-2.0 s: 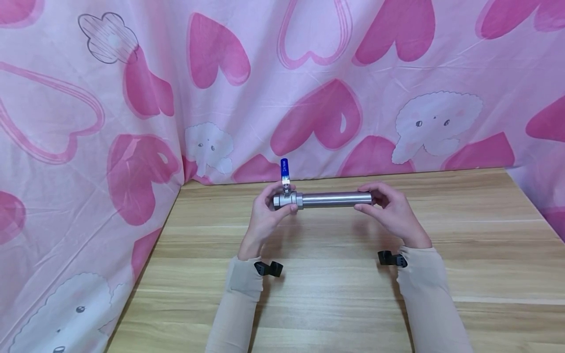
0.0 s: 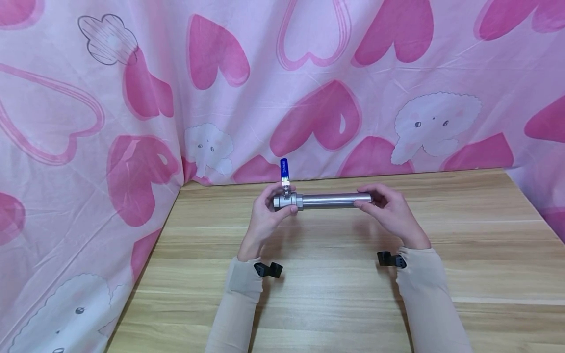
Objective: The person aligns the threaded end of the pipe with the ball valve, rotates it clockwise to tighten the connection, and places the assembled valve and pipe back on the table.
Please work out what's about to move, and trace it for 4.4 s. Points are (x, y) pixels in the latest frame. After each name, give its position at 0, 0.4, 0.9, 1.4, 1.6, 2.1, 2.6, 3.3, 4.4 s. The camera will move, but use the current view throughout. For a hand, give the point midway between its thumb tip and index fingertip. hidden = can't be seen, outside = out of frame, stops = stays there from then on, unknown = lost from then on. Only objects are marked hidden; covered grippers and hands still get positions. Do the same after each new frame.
metal ball valve with blue handle: (287, 201) (287, 201) (287, 201) (287, 201) (288, 201) (289, 203) (292, 203) (296, 208) (300, 219)
steel threaded pipe: (336, 201) (336, 200) (336, 200) (337, 201) (337, 201) (339, 202) (339, 203) (341, 209) (343, 219)
left hand: (293, 196) (293, 196) (293, 196) (294, 197) (294, 197) (296, 202) (296, 201) (301, 208) (305, 223)
right hand: (359, 198) (357, 201) (358, 200) (358, 200) (357, 201) (358, 201) (361, 204) (361, 210) (361, 222)

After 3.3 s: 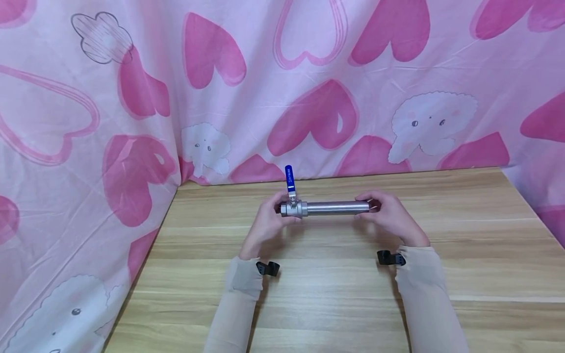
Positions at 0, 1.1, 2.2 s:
metal ball valve with blue handle: (293, 208) (298, 218) (299, 221)
steel threaded pipe: (338, 208) (340, 218) (341, 222)
left hand: (298, 208) (302, 222) (302, 220)
right hand: (358, 209) (359, 222) (359, 224)

